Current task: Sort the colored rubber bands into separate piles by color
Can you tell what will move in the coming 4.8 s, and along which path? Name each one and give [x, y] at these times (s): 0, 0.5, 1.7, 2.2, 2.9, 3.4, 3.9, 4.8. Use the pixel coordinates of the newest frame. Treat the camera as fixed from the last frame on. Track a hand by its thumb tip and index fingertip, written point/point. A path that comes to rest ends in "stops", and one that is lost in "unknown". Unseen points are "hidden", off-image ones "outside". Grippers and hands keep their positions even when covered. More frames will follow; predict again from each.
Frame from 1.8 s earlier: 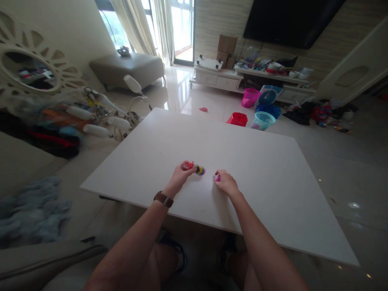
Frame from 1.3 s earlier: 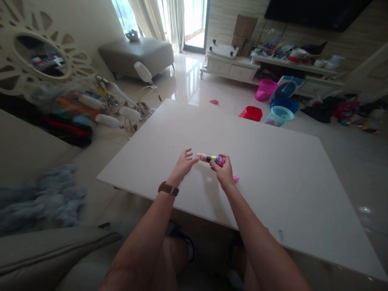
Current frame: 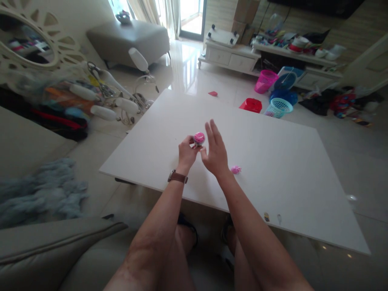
left hand: [201, 146]/[199, 141] [202, 147]/[199, 140] [203, 147]/[204, 141] [204, 146]/[204, 141] [202, 145]/[199, 138] [205, 145]/[204, 138] [208, 146]/[207, 138] [204, 146]/[201, 137]
right hand: [206, 152]/[202, 127] [212, 153]/[209, 127] [212, 152]/[207, 128] [210, 152]/[209, 128] [212, 151]/[215, 128] [212, 152]/[208, 128] [214, 149]/[216, 125] [213, 153]/[210, 127]

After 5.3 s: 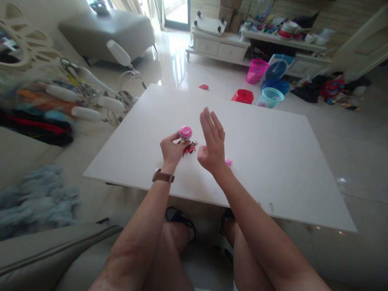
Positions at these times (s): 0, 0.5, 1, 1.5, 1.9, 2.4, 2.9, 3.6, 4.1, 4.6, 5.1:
clear plastic tube container: [186, 134] [185, 138] [178, 131] [177, 131] [183, 135] [179, 135] [181, 135] [179, 133] [178, 133] [194, 140] [193, 139]
bunch of colored rubber bands: [186, 134] [186, 138] [178, 130] [177, 130] [183, 134] [179, 134] [181, 134] [179, 132] [178, 132] [194, 139] [193, 138]
left hand: [189, 141]/[186, 132] [190, 141]/[189, 134] [187, 138]/[181, 132] [186, 138]/[180, 131] [188, 140]/[182, 133] [187, 140]/[181, 134] [188, 140]/[182, 133] [187, 140]/[180, 133] [186, 139]/[179, 133] [190, 146]/[191, 139] [188, 145]/[191, 134]
right hand: [200, 148]/[190, 120] [198, 149]/[187, 122] [204, 147]/[199, 122] [203, 146]/[197, 130] [202, 147]/[196, 132] [203, 146]/[199, 133] [200, 146]/[196, 135] [199, 144]/[197, 134] [199, 145]/[197, 134] [188, 143]/[193, 135] [187, 143]/[193, 134]

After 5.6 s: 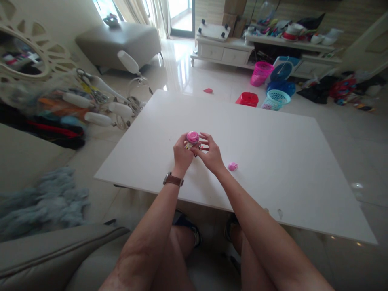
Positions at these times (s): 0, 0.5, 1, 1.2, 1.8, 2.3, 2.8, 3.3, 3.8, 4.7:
clear plastic tube container: [193, 140] [186, 138] [180, 137] [189, 139] [193, 141] [190, 139] [184, 138] [181, 137] [181, 138] [190, 140]
bunch of colored rubber bands: [193, 139] [186, 138] [180, 136] [189, 139] [193, 140] [190, 140] [184, 137] [181, 137] [181, 138] [190, 140]
left hand: [197, 144]/[194, 135] [196, 141]/[188, 135] [191, 139]/[183, 135] [196, 142]/[189, 134] [197, 144]/[194, 134] [197, 143]/[192, 132] [194, 140]/[186, 130] [192, 139]/[184, 133] [192, 139]/[184, 134] [197, 143]/[190, 135]
right hand: [191, 148]/[198, 134] [197, 144]/[202, 136] [204, 141]/[204, 135] [201, 145]/[201, 128] [197, 150]/[196, 127] [195, 151]/[193, 129] [203, 146]/[205, 124] [205, 144]/[207, 124] [205, 145]/[205, 125] [200, 148]/[195, 131]

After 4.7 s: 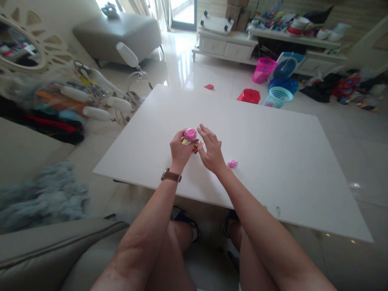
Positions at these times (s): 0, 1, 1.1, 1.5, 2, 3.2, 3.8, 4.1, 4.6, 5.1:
clear plastic tube container: [190, 136] [178, 132] stops
bunch of colored rubber bands: [190, 136] [193, 146] stops
left hand: [197, 139]/[190, 131] [190, 134]/[181, 129] [190, 134]/[180, 129] [191, 134]/[182, 130] [189, 133]/[180, 130] [190, 133]/[180, 128] stops
right hand: [200, 144]/[195, 127] [203, 143]/[198, 130] [203, 143]/[198, 130] [203, 143]/[198, 131] [202, 144]/[198, 133] [202, 145]/[197, 136] stops

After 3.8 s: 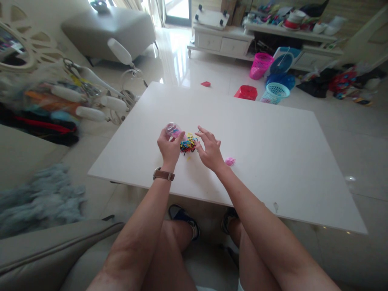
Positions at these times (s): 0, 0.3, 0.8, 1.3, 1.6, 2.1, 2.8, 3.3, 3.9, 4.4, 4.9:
left hand: [186, 131]/[175, 127] [186, 132]/[175, 127] [184, 131]/[174, 127] [186, 131]/[174, 126] [185, 131]/[175, 126] [186, 131]/[175, 126] [176, 128]/[168, 127] [174, 128]/[168, 129] [187, 133]/[176, 125] [186, 132]/[175, 126] [183, 130]/[174, 125]
right hand: [198, 143]/[192, 135] [197, 143]/[193, 135] [197, 143]/[193, 135] [197, 143]/[192, 135] [197, 144]/[191, 136] [196, 144]/[191, 137] [197, 145]/[192, 139] [197, 144]/[194, 143] stops

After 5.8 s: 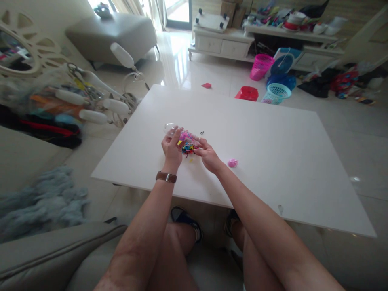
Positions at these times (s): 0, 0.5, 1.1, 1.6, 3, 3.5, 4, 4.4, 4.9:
clear plastic tube container: [182, 135] [176, 135] [177, 133] [176, 132] [187, 135] [224, 138] [292, 159] [293, 161] [294, 163]
left hand: [179, 130]/[177, 127] [180, 130]/[172, 127] [189, 133]/[178, 128] [187, 133]/[175, 127] [183, 133]/[182, 134] [212, 148]/[208, 142] [197, 152]/[195, 141] [185, 144]/[186, 138] [173, 140]/[173, 136]
right hand: [194, 149]/[190, 138] [197, 147]/[197, 140] [202, 147]/[202, 142] [201, 148]/[200, 143] [195, 144]/[201, 134] [225, 136]/[229, 131] [286, 153]/[295, 152] [285, 158]/[298, 154] [228, 152]/[229, 144]

